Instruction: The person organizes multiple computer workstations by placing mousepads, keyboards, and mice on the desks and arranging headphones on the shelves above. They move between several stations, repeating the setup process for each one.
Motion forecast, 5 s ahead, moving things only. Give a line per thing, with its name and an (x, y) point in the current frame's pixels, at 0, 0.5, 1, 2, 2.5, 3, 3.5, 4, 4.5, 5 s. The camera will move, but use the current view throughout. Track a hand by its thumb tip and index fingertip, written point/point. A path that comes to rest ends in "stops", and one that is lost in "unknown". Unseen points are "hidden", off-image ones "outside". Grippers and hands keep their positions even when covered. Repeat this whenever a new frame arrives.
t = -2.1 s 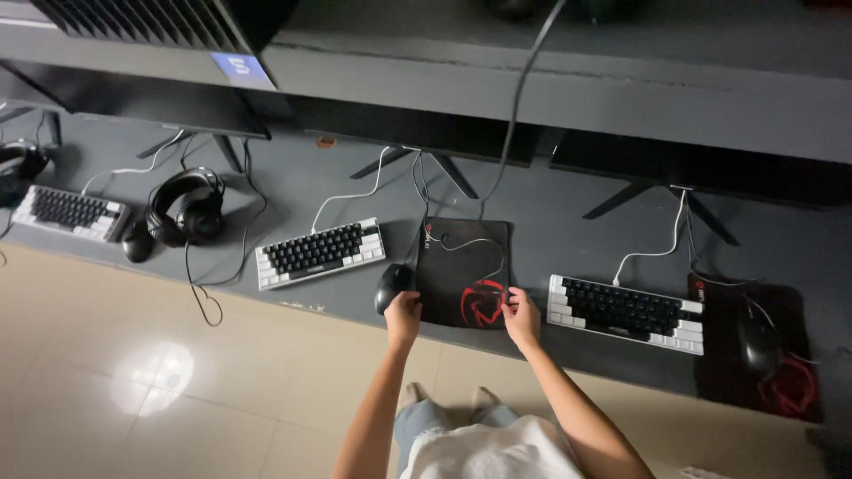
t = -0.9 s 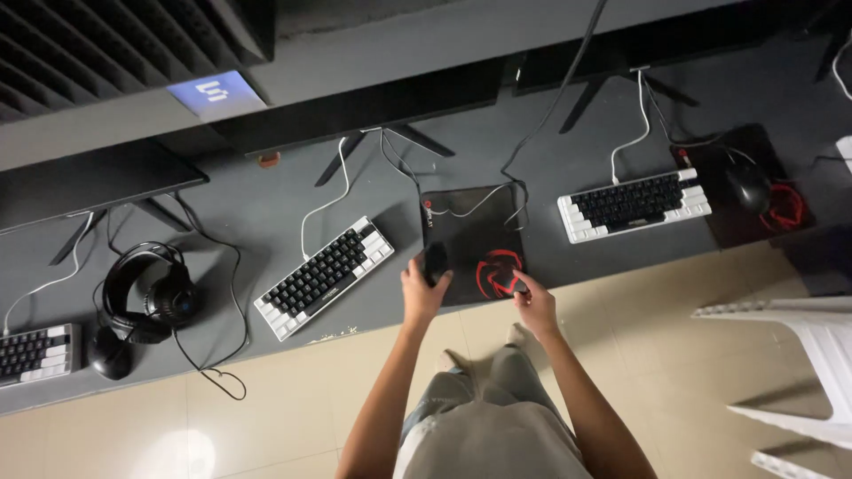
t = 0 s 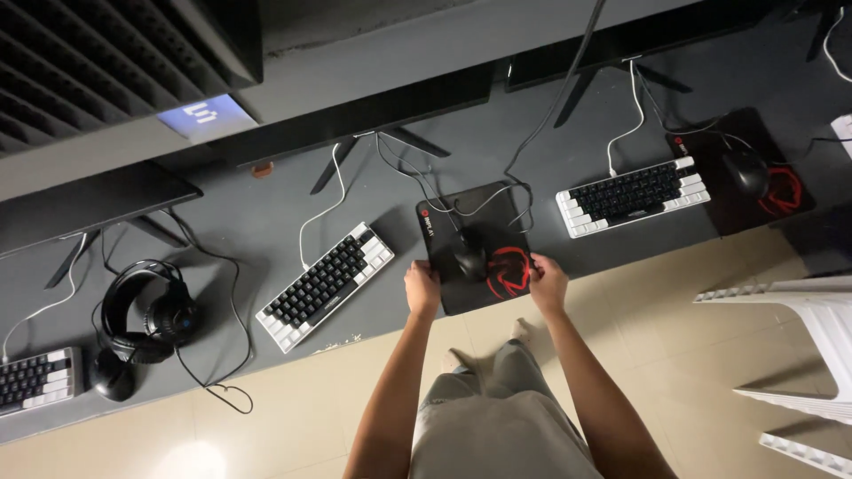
black mousepad with red logo: (477, 247) (467, 241) (478, 239) (481, 242) (480, 245) (482, 245) (482, 248) (484, 247) (485, 252) (594, 223)
black wired mouse: (469, 254) (469, 254) (469, 254) (469, 254) (469, 254) (469, 254) (469, 254) (469, 254) (487, 248) (600, 224)
left hand: (434, 269)/(426, 265) (425, 258)/(417, 258) (467, 307)/(464, 297) (467, 306)/(466, 303) (461, 308)/(460, 303) (470, 312)/(474, 303) (464, 314)/(469, 308) (469, 306)/(468, 305) (472, 308)/(472, 308) (414, 308)/(398, 299)
right hand: (531, 268)/(532, 253) (519, 263)/(523, 247) (532, 275)/(537, 257) (537, 277)/(541, 258) (533, 281)/(537, 261) (535, 280)/(538, 265) (534, 284)/(539, 270) (483, 279)/(488, 244) (478, 268)/(475, 236) (475, 256)/(474, 234)

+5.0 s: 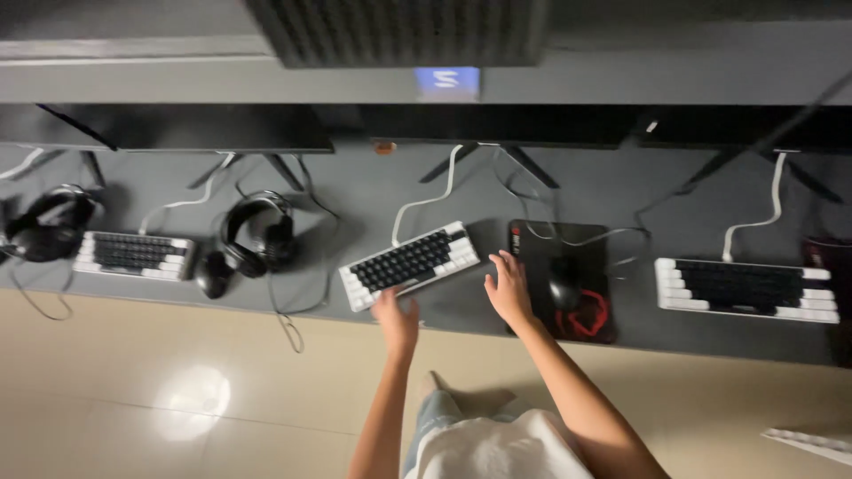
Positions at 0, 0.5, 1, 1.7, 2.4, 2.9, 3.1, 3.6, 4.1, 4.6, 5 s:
black and white keyboard: (409, 265) (456, 271) (470, 265) (492, 265) (698, 386) stops
left hand: (417, 303)/(406, 289) (413, 306)/(390, 293) (416, 286)/(403, 268) (434, 288)/(423, 271) (465, 323)/(453, 306) (514, 365)/(514, 352) (546, 388)/(550, 375) (694, 447)/(708, 439) outside outside outside
right hand: (488, 276)/(493, 255) (510, 273)/(525, 257) (527, 293)/(540, 284) (548, 296)/(563, 286) (575, 323)/(590, 298) (559, 363)/(560, 336) (580, 379)/(586, 350) (748, 476)/(781, 456) outside outside outside

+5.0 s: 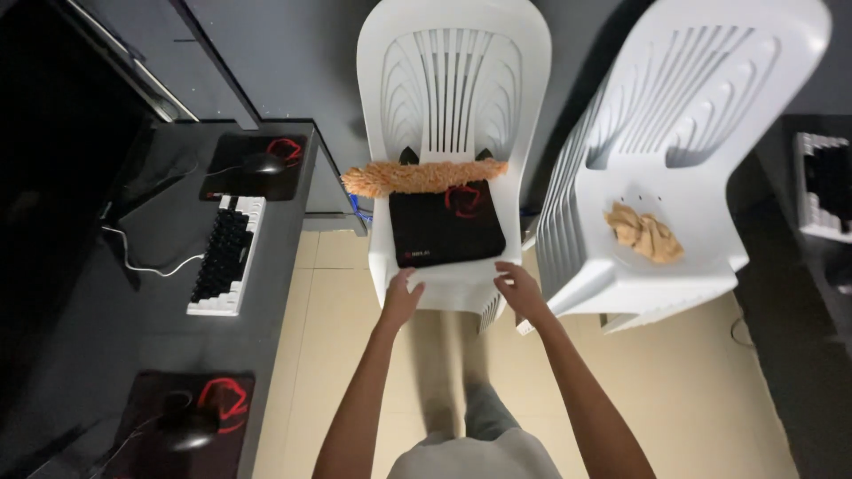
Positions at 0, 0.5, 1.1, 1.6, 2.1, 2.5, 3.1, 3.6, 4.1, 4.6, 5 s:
stack of black mousepads: (446, 224) (476, 250) (474, 258) (455, 298) (365, 439) outside outside outside outside outside outside
left hand: (423, 286)/(415, 272) (429, 293)/(414, 297) (430, 299)/(412, 299) (420, 330)/(406, 336) (351, 431)/(362, 417) outside outside outside outside outside outside
right hand: (496, 280)/(496, 265) (509, 287)/(519, 279) (498, 288)/(515, 286) (485, 293)/(501, 284) (413, 343)/(415, 339) outside outside outside outside outside outside

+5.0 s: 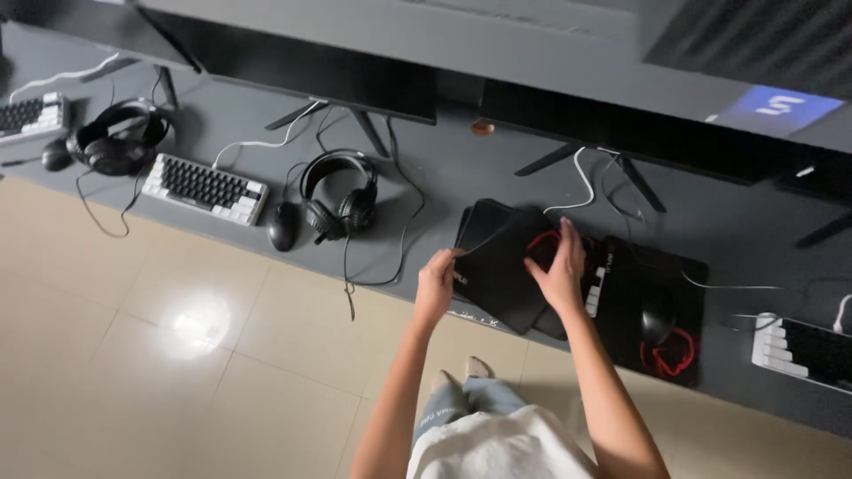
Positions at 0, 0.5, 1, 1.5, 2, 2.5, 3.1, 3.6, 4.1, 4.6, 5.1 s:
black mousepad with red logo: (510, 270) (501, 279) (500, 237) (509, 249) (509, 249) (509, 249) (509, 249) (509, 249) (501, 262) (486, 278) (412, 283)
black headset with microphone: (338, 194) (338, 194) (338, 194) (360, 214) (336, 252) (358, 337) outside outside outside hidden hidden
left hand: (450, 261)/(460, 251) (423, 268)/(417, 247) (385, 265)/(385, 259) (393, 260)/(360, 230) (368, 304)/(333, 259) (392, 369)/(315, 289) (505, 44)/outside (462, 78)/outside (430, 320)/(436, 317) (433, 318)/(439, 321) (358, 307)/(356, 303)
right hand: (530, 259)/(568, 222) (524, 242)/(532, 245) (526, 217)/(539, 207) (396, 265)/(423, 226) (397, 301)/(425, 264) (436, 347)/(496, 297) (570, 24)/outside (557, 96)/outside (536, 293)/(558, 282) (498, 316)/(502, 308) (441, 314)/(457, 295)

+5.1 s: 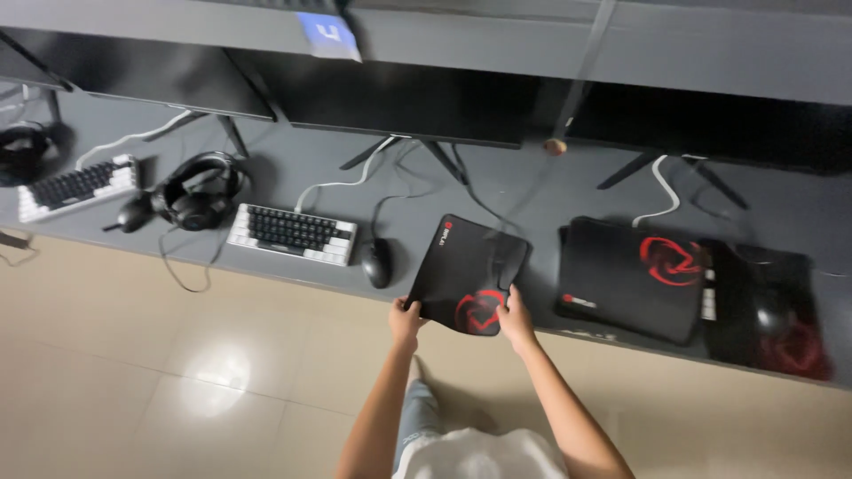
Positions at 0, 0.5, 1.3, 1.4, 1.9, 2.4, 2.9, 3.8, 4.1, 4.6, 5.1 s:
black mousepad with red logo: (467, 275) (446, 258) (454, 241) (455, 240) (454, 234) (453, 234) (449, 228) (413, 238) stops
black wired mouse: (377, 262) (377, 262) (377, 262) (377, 262) (377, 262) (377, 262) (377, 262) (390, 249) (393, 243) (442, 234) (412, 242)
left hand: (418, 301)/(414, 298) (406, 301)/(404, 296) (420, 296)/(420, 294) (419, 296)/(418, 293) (429, 298)/(429, 297) (428, 300)/(428, 300) (425, 302)/(425, 302) (394, 284)/(386, 264) (394, 283)/(389, 260) (423, 288)/(427, 268) (419, 283)/(413, 267)
right hand: (499, 304)/(512, 284) (489, 274)/(497, 257) (509, 298)/(513, 282) (508, 299)/(513, 285) (506, 299)/(507, 291) (507, 303)/(507, 298) (464, 305)/(467, 295) (400, 284)/(404, 244) (398, 274)/(406, 237) (450, 265)/(472, 239) (432, 285)/(441, 243)

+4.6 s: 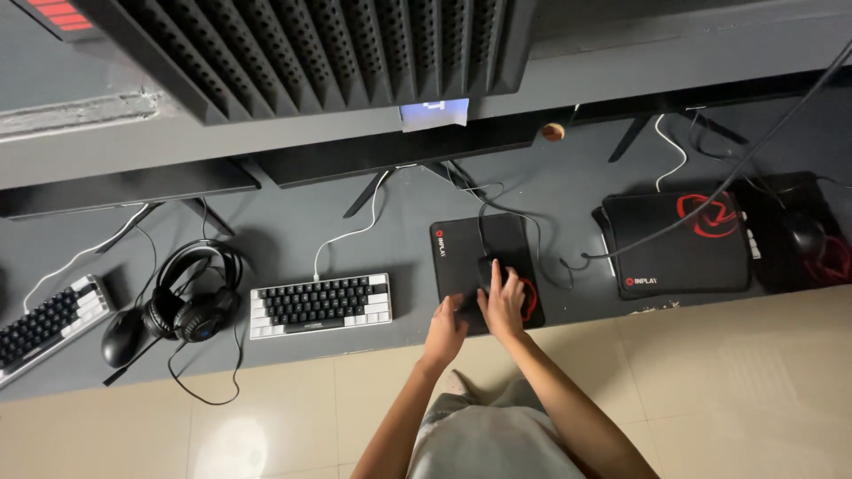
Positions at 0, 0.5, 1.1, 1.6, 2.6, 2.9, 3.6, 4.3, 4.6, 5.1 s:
stack of black mousepads: (676, 243) (676, 243) (676, 243) (676, 243) (676, 243) (676, 243) (676, 243) (636, 280) (667, 293) (684, 413)
black wired mouse: (493, 274) (491, 309) stops
black and white keyboard: (321, 305) (321, 305) (435, 306) (471, 304) (370, 314) stops
left hand: (459, 321)/(458, 298) (454, 317)/(444, 301) (449, 321)/(408, 320) (474, 319)/(439, 315) (461, 327)/(455, 316) (462, 330)/(463, 324) (535, 321)/(531, 303) (550, 296)/(529, 292) (568, 297)/(554, 281) (576, 381)/(557, 374)
right hand: (480, 289)/(499, 258) (470, 317)/(472, 272) (493, 332)/(473, 278) (523, 326)/(507, 272) (491, 310)/(495, 274) (483, 320)/(480, 298) (579, 318)/(574, 307) (651, 293)/(667, 293) (661, 294)/(666, 285) (636, 355)/(645, 344)

